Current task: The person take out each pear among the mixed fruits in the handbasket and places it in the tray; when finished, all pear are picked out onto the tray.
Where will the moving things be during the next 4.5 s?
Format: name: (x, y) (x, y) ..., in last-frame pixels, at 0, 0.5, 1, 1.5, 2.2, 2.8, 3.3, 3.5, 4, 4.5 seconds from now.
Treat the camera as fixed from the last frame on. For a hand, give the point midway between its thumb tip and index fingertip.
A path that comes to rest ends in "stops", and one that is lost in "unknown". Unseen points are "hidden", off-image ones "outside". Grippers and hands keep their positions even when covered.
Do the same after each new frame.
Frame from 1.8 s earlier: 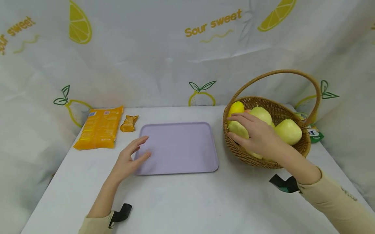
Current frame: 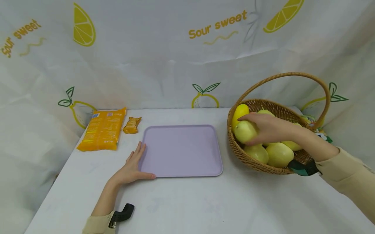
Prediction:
pale yellow pear: (246, 132) (248, 126) (235, 122) (211, 131) (190, 136) (176, 134) (164, 133) (162, 131) (157, 129) (155, 129)
right hand: (247, 133) (251, 123) (237, 120) (216, 128) (193, 133) (179, 131) (167, 130) (165, 129) (160, 127) (158, 127)

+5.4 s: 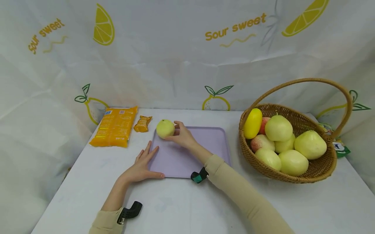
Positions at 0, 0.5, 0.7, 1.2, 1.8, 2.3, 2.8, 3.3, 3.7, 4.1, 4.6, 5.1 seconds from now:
right hand: (173, 130) (184, 137) (188, 140) (202, 149) (227, 155) (251, 151) (276, 122) (287, 112) (283, 122) (281, 127) stops

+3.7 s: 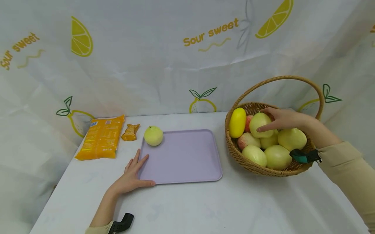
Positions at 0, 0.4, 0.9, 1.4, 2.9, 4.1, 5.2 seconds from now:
pale yellow pear with stem: (261, 125) (261, 125) (261, 125) (259, 124) (239, 135) (198, 138) (179, 135)
right hand: (265, 119) (263, 124) (263, 124) (261, 122) (238, 136) (198, 138) (182, 133)

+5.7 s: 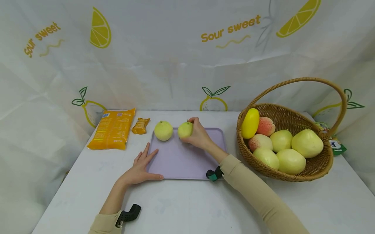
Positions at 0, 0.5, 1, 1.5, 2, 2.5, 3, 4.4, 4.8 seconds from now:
right hand: (189, 130) (187, 131) (189, 131) (194, 130) (203, 137) (219, 143) (251, 141) (300, 133) (304, 139)

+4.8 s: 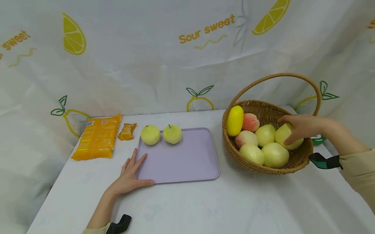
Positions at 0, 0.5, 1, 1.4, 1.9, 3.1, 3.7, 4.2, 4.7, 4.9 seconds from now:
large pale yellow pear: (289, 136) (289, 135) (280, 131) (266, 135) (252, 137) (212, 140) (198, 139) (197, 136) (196, 132) (196, 132)
right hand: (287, 132) (288, 137) (279, 132) (266, 132) (256, 132) (214, 137) (201, 136) (199, 133) (200, 131) (200, 130)

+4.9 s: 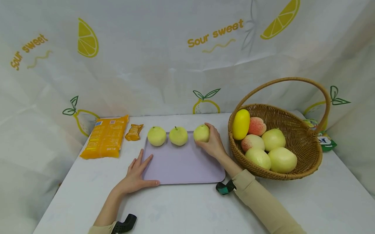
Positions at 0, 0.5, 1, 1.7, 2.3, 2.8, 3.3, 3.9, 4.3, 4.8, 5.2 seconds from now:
pale yellow pear: (258, 159) (258, 159) (258, 159) (258, 159) (258, 159) (258, 159) (258, 159) (258, 159) (258, 158) (260, 155) (264, 151)
right hand: (206, 133) (207, 133) (208, 136) (207, 151) (222, 155) (247, 152) (260, 157) (262, 163) (265, 167) (265, 158) (266, 151)

